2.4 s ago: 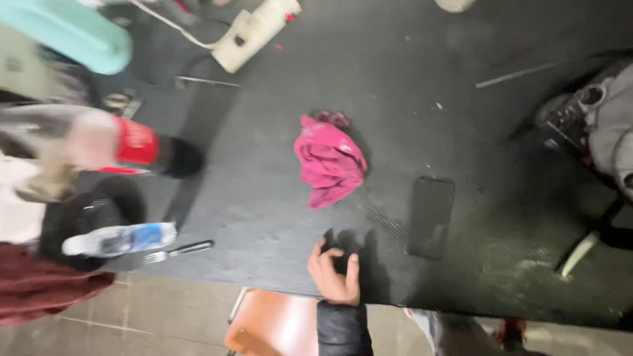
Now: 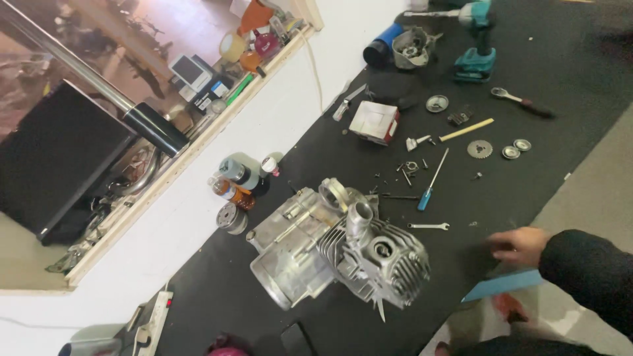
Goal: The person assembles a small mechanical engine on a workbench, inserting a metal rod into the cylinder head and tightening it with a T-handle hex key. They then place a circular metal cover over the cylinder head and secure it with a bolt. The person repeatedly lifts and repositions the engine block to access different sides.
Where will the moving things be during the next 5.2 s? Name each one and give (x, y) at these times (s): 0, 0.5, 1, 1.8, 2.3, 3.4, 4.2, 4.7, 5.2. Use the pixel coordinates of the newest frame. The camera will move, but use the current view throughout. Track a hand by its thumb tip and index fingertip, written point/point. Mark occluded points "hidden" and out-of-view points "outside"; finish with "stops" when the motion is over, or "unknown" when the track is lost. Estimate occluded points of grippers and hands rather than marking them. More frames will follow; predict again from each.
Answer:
finned metal side cover with green gasket: (460, 116) (460, 106) (473, 143) (501, 296) outside (362, 313) (373, 297) (376, 298) (370, 309)
right hand: (497, 255)/(489, 244) (476, 128)/(471, 114) (475, 146)/(468, 146) (477, 262)/(468, 292) (441, 283)/(447, 301) (463, 273)/(465, 279) (472, 265)/(473, 271) (465, 203)/(461, 204) (453, 171)/(450, 166)

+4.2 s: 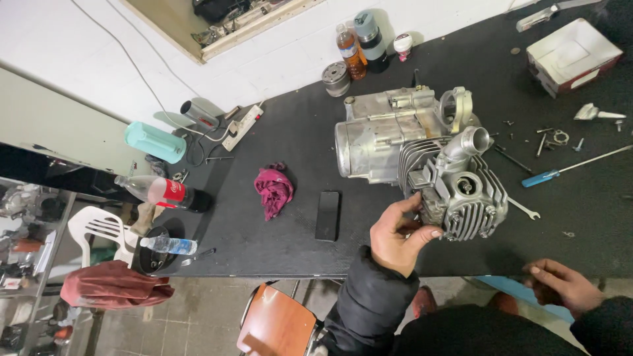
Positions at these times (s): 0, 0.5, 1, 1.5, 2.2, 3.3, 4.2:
finned metal side cover with green gasket: (431, 209) (432, 212) (431, 210) (422, 216) (418, 223) (425, 221) (426, 220)
small steel bolt: hidden hidden hidden hidden hidden (566, 165) (568, 184)
left hand: (439, 233)/(418, 198) (420, 230)/(413, 209) (401, 240)/(398, 217) (398, 252)/(391, 227) (404, 262)/(391, 237) (408, 260)/(395, 233) (398, 251)/(388, 229)
right hand: (533, 268)/(528, 272) (592, 216)/(586, 214) (617, 178)/(619, 170) (531, 154)/(529, 146) (494, 156)/(496, 152) (574, 171)/(561, 162) (582, 200)/(561, 182)

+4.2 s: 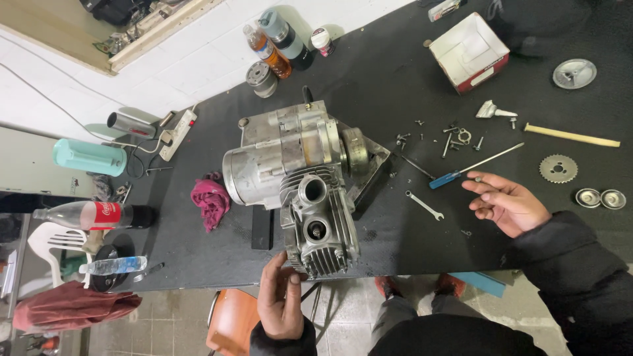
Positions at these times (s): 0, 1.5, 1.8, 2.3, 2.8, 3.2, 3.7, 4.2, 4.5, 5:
small steel bolt: (477, 179) (363, 302) (349, 307) (328, 305) (321, 295) (268, 252) (279, 250) (282, 255) (289, 247) (293, 248)
left hand: (294, 277)/(284, 255) (350, 307)/(347, 302) (330, 312)/(325, 306) (306, 317)/(303, 306) (290, 307)/(284, 299) (265, 255)/(261, 248) (279, 254)/(274, 248) (279, 258)/(275, 251) (287, 251)/(280, 246) (288, 252)/(283, 246)
right hand: (488, 196)/(471, 176) (376, 300)/(373, 307) (369, 299)/(362, 316) (352, 295)/(344, 307) (351, 288)/(349, 296) (376, 285)/(373, 285) (375, 284)/(374, 287) (381, 280)/(381, 286) (388, 279)/(387, 282) (388, 272)/(391, 279)

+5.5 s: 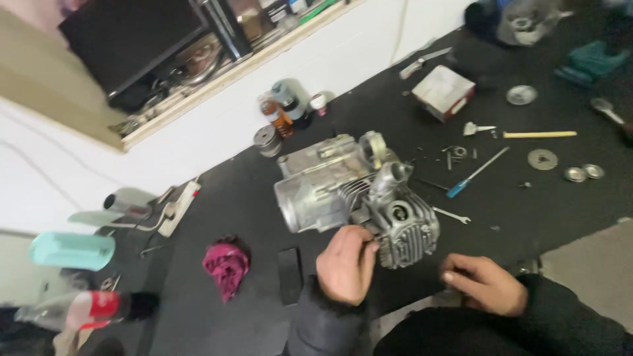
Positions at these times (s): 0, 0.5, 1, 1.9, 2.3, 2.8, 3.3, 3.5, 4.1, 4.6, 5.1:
small steel bolt: hidden hidden hidden hidden hidden hidden hidden hidden hidden (434, 149) (464, 247)
left hand: (376, 243)/(371, 238) (374, 239)/(371, 236) (373, 241)/(373, 240) (349, 256)/(350, 260) (339, 264)/(341, 267) (344, 274)/(344, 277) (356, 282)/(351, 277) (351, 278)/(351, 281) (357, 285)/(349, 287) (327, 319)/(329, 322) (455, 260)/(422, 242)
right hand: (446, 276)/(445, 282) (453, 279)/(456, 284) (464, 281)/(464, 282) (470, 260)/(465, 258) (469, 241)/(466, 239) (473, 198)/(471, 197) (463, 184)/(463, 181) (452, 189)/(451, 186) (414, 162)/(411, 153) (439, 150)/(431, 149) (475, 236)/(466, 229)

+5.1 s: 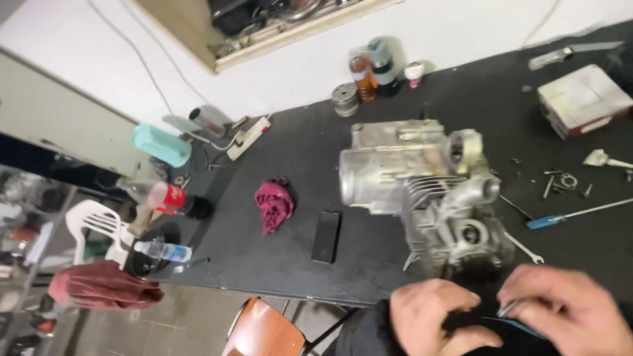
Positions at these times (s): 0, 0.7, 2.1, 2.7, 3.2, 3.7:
small steel bolt: (506, 309) (426, 321) (416, 268) (417, 265) (426, 274) (416, 273)
left hand: (490, 332)/(460, 295) (403, 312)/(405, 316) (414, 269)/(402, 264) (417, 272)/(401, 260) (426, 279)/(411, 269) (412, 278)/(403, 272)
right hand: (526, 303)/(518, 291) (445, 337)/(448, 332) (485, 321)/(478, 305) (484, 321)/(478, 307) (472, 337)/(465, 322) outside/(467, 348)

